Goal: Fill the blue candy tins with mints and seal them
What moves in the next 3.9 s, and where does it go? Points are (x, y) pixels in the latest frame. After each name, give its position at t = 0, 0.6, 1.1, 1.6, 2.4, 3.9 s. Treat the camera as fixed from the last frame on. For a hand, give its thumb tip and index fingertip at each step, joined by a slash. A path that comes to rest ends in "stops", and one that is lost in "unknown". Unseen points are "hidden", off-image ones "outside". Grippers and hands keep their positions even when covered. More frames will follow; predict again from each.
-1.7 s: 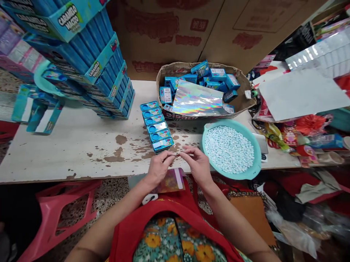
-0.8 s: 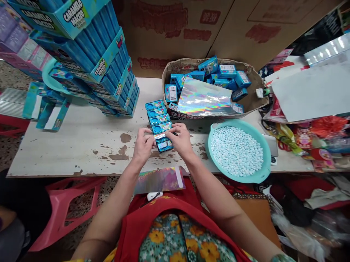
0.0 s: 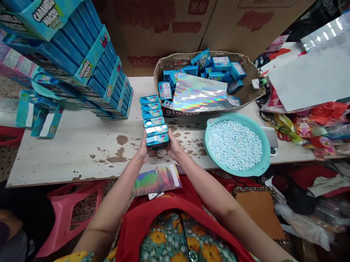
tray of blue candy tins: (154, 121) (146, 115) stops
tray of blue candy tins: (157, 144) (155, 135) hidden hidden hidden hidden
holographic sticker sheet: (156, 180) (156, 180) (166, 153) (162, 151) (163, 153) (164, 154)
left hand: (146, 131)/(157, 131) (135, 140)/(143, 140) (156, 151)/(156, 147) (173, 157)/(173, 146) (173, 157)/(173, 146) (182, 160)/(178, 151)
right hand: (169, 129)/(159, 131) (165, 145)/(164, 139) (176, 147)/(177, 147) (179, 150)/(177, 142) (181, 150)/(180, 142) (193, 156)/(195, 158)

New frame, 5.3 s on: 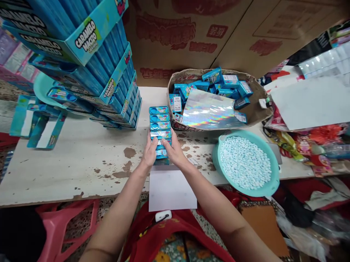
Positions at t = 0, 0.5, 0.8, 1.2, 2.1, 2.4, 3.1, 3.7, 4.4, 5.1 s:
holographic sticker sheet: (167, 164) (169, 165) (170, 169) (171, 168) (168, 165) (168, 165) (175, 167) (175, 170) (173, 164) (173, 164)
holographic seal sticker: hidden hidden hidden hidden hidden hidden hidden hidden (182, 154) (155, 119)
left hand: (154, 136)/(151, 128) (175, 175)/(178, 173) (183, 161)/(181, 159) (181, 160)/(180, 161) (150, 129)/(151, 124) (151, 126)/(151, 123) (177, 168)/(178, 164) (180, 162)/(180, 163) (185, 157)/(184, 160) (151, 117)/(150, 116)
right hand: (162, 138)/(169, 125) (185, 168)/(185, 158) (185, 168)/(190, 156) (188, 172)/(186, 167) (163, 128)/(163, 127) (162, 123)/(168, 122) (182, 171)/(182, 170) (186, 174)/(182, 167) (190, 154)/(190, 154) (161, 115)/(164, 117)

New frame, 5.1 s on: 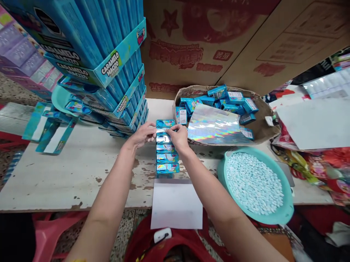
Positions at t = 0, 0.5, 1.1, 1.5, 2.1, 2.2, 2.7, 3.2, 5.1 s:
holographic sticker sheet: (174, 179) (174, 179) (179, 176) (178, 180) (178, 181) (178, 181) (180, 179) (183, 179) (179, 180)
right hand: (168, 128)/(171, 130) (168, 128)/(175, 125) (194, 182)/(191, 182) (199, 186)/(198, 184) (184, 184)/(184, 173) (186, 187)/(185, 177) (186, 187)/(186, 176) (186, 184)/(187, 173) (168, 122)/(172, 118)

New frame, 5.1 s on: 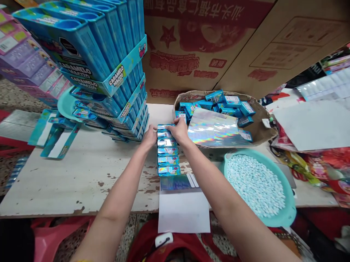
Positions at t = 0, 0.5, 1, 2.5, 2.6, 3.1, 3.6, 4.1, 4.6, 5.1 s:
tray of blue candy tins: (167, 149) (168, 150) (108, 185) (61, 213) (61, 213) (61, 213) (61, 213) (61, 213) (61, 213) hidden
holographic sticker sheet: (180, 182) (180, 182) (180, 182) (186, 188) stops
holographic seal sticker: hidden hidden hidden hidden (191, 192) (193, 191) (164, 172) stops
right hand: (168, 127)/(172, 123) (173, 136)/(172, 131) (105, 175)/(120, 161) (191, 194)/(188, 192) (196, 193)/(193, 194) (197, 189)/(198, 191) (170, 171)/(172, 171) (177, 170)/(178, 167) (190, 190)/(193, 178) (190, 199)/(187, 192)

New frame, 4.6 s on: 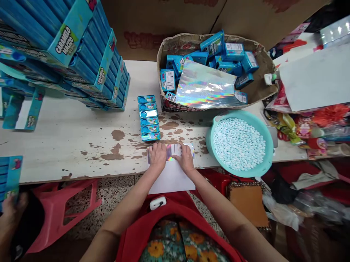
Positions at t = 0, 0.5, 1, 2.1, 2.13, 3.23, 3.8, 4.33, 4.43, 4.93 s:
holographic seal sticker: hidden hidden (173, 148) (149, 127) (149, 127) (149, 127) hidden hidden hidden hidden
holographic seal sticker: hidden hidden hidden hidden hidden (174, 151) (148, 128) (150, 121) stops
left hand: (164, 149)/(165, 145) (165, 145)/(165, 147) (169, 151)/(168, 147) (138, 139)/(137, 140) (137, 141)/(136, 143) (160, 146)/(162, 142) (139, 128)/(140, 122) (140, 125)/(140, 123) (139, 129)/(137, 128) (160, 150)/(157, 147)
right hand: (175, 153)/(179, 142) (174, 160)/(171, 154) (176, 149)/(177, 151) (161, 128)/(163, 128) (164, 130)/(165, 129) (180, 149)/(181, 151) (152, 125)/(153, 125) (152, 116)/(156, 115) (156, 117)/(158, 117) (166, 154)/(169, 143)

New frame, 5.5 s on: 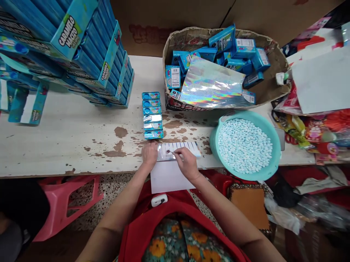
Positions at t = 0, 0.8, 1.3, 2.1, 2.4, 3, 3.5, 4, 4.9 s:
holographic sticker sheet: (175, 151) (168, 145) (168, 145) (169, 150) (169, 149) (165, 144) (165, 144) (165, 144) (165, 151)
holographic seal sticker: (170, 152) (146, 118) (152, 111) (152, 111) (152, 111) hidden hidden hidden hidden
holographic seal sticker: hidden hidden hidden hidden (158, 154) (146, 119) (145, 102) (150, 103) (150, 103)
left hand: (156, 144)/(156, 145) (138, 115)/(139, 110) (140, 120)/(139, 119) (149, 145)/(150, 147) (144, 145)/(146, 143) (142, 119)/(144, 116) (141, 104)/(142, 101) (141, 132)/(141, 135) (145, 146)/(147, 146)
right hand: (174, 153)/(173, 154) (152, 114)/(153, 114) (161, 109)/(161, 108) (158, 155)/(156, 148) (161, 152)/(161, 154) (152, 115)/(153, 118) (152, 101)/(151, 100) (159, 126)/(159, 121) (153, 156)/(152, 156)

